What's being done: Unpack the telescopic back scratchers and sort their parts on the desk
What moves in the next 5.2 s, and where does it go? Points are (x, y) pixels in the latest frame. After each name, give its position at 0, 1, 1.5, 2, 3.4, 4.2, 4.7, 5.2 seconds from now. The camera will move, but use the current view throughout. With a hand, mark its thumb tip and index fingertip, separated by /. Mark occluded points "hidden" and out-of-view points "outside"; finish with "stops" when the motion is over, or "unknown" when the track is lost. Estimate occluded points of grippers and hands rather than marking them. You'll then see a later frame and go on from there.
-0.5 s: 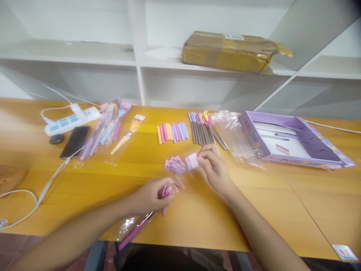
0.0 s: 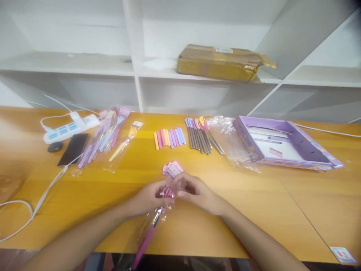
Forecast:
pink back scratcher with metal shaft: (162, 205) (171, 185) (177, 177) (199, 201) hidden (230, 145) (216, 132) (221, 134)
pink handle grip: (143, 248) (161, 198) (159, 204) (170, 195) (141, 197) (153, 135) stops
clear plastic wrapper: (152, 224) (228, 113) (235, 132) (236, 140) hidden hidden hidden hidden
clear plastic wrapper: (124, 145) (124, 145) (124, 145) (124, 145) (124, 145) (124, 145) (124, 145) (132, 128)
left hand: (176, 202)/(175, 193) (174, 208)/(174, 205) (168, 194)/(175, 203) (167, 195)/(169, 196) (141, 195)/(135, 203) (153, 142)/(152, 134) (154, 142)/(155, 135) (137, 138)/(137, 133)
right hand: (179, 190)/(177, 188) (229, 115)/(222, 118) (236, 117)/(238, 115) (167, 203)/(175, 207) (232, 190)/(242, 207) unknown

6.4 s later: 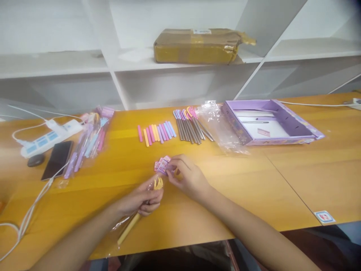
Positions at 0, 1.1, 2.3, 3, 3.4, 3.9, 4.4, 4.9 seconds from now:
yellow back scratcher with metal shaft: (153, 190) (152, 196) (155, 204) (179, 173) (184, 177) (182, 178) (164, 158) (166, 164)
yellow handle grip: (129, 228) (126, 231) (120, 235) (164, 197) (162, 198) (163, 196) (155, 181) (156, 182)
clear plastic wrapper: (135, 217) (132, 218) (131, 226) (169, 185) (196, 162) (251, 105) (236, 117) (219, 131)
small purple label card: (164, 169) (167, 172) (170, 163) (167, 166) stops
left hand: (162, 191)/(164, 186) (161, 193)/(167, 186) (164, 201)/(162, 204) (161, 216)/(168, 215) (163, 216)/(164, 216) (163, 209)/(160, 213) (155, 186)/(155, 195) (158, 188)/(157, 197)
right hand: (169, 171)/(168, 169) (173, 170)/(172, 164) (175, 154)/(174, 159) (196, 149)/(195, 156) (219, 143)/(212, 150) (246, 100)/(244, 110) unknown

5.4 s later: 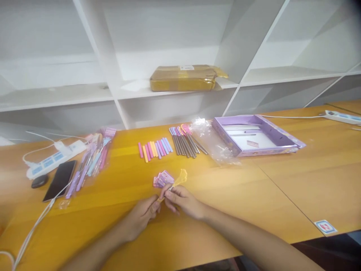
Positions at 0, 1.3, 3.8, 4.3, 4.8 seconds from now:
yellow back scratcher with metal shaft: (175, 183) outside (280, 260) (199, 126) (191, 135)
yellow handle grip: (160, 199) hidden hidden (131, 150) (141, 150)
left hand: (160, 201)/(158, 213) outside unknown
right hand: (166, 192)/(163, 199) outside outside (194, 122)/(194, 134) (189, 134)/(194, 136)

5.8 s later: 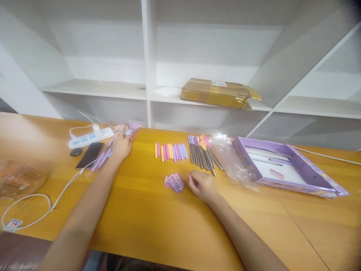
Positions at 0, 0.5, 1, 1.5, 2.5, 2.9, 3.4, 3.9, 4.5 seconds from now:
blue back scratcher with metal shaft: hidden hidden (142, 144) (172, 183) (163, 202) (163, 201) stops
blue handle grip: hidden (115, 159) hidden hidden (137, 224) stops
clear plastic wrapper: hidden (116, 152) (139, 145) (169, 185) (145, 217) stops
small purple label card: hidden hidden (149, 137) (185, 171) (177, 184) (178, 182) stops
left hand: (129, 142)/(132, 139) (123, 139)/(121, 136) (135, 152)/(137, 146) (169, 192)/(171, 177) (176, 204)/(176, 200) (175, 202)/(175, 198) (174, 200)/(176, 193) (174, 200)/(174, 195) (175, 200)/(175, 190)
right hand: (189, 174)/(191, 182) (190, 175)/(192, 185) (180, 183)/(181, 187) (181, 176)/(181, 182) (182, 183)/(180, 180) (186, 181)/(182, 184) (183, 182)/(181, 178) (187, 179)/(183, 180) (191, 170)/(194, 179)

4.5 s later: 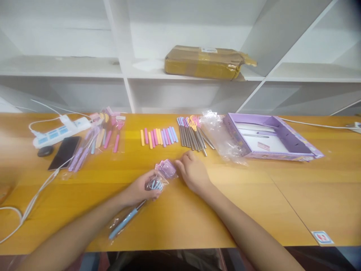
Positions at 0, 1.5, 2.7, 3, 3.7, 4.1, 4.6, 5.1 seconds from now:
blue back scratcher with metal shaft: (150, 193) (165, 183) (173, 181) (177, 188) (185, 199) (186, 199) (183, 213) (215, 116)
blue handle grip: (124, 224) (140, 203) (158, 193) (160, 196) (163, 199) (163, 197) (138, 210) (126, 137)
clear plastic wrapper: (134, 212) (242, 109) (226, 136) hidden hidden hidden hidden hidden
left hand: (164, 192)/(164, 180) (160, 209)/(167, 200) (164, 197)/(166, 200) (167, 201)/(169, 202) (164, 201)/(159, 203) (162, 198)/(156, 202) (132, 210)/(124, 215) (129, 139)/(127, 136)
right hand: (180, 157)/(183, 165) (233, 103)/(230, 109) (166, 187)/(169, 199) (165, 195)/(175, 200) (166, 193)/(162, 209) (167, 190)/(176, 206) (183, 205)/(192, 222) (202, 121)/(207, 131)

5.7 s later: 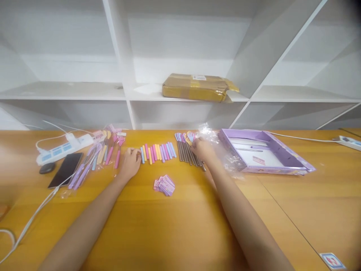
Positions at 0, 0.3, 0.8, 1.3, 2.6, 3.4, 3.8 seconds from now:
blue back scratcher with metal shaft: (197, 143) (194, 145) (194, 154) stops
pink back scratcher in clear wrapper: (118, 154) (118, 154) (114, 149) (155, 241) (138, 223) (138, 224) (136, 221)
small purple label card: hidden hidden hidden (180, 181) (166, 192) (169, 191) (167, 186)
left hand: (138, 156)/(141, 154) (135, 154)/(138, 151) (122, 158)/(121, 150) (152, 226)/(165, 212) (162, 216)/(163, 192) (160, 215)/(161, 193) (158, 209)/(159, 190)
right hand: (194, 147)/(194, 147) (193, 143)/(195, 145) (183, 173)/(188, 180) (170, 184)/(172, 181) (169, 195)/(170, 194) (176, 187)/(179, 188) (168, 193)/(173, 182)

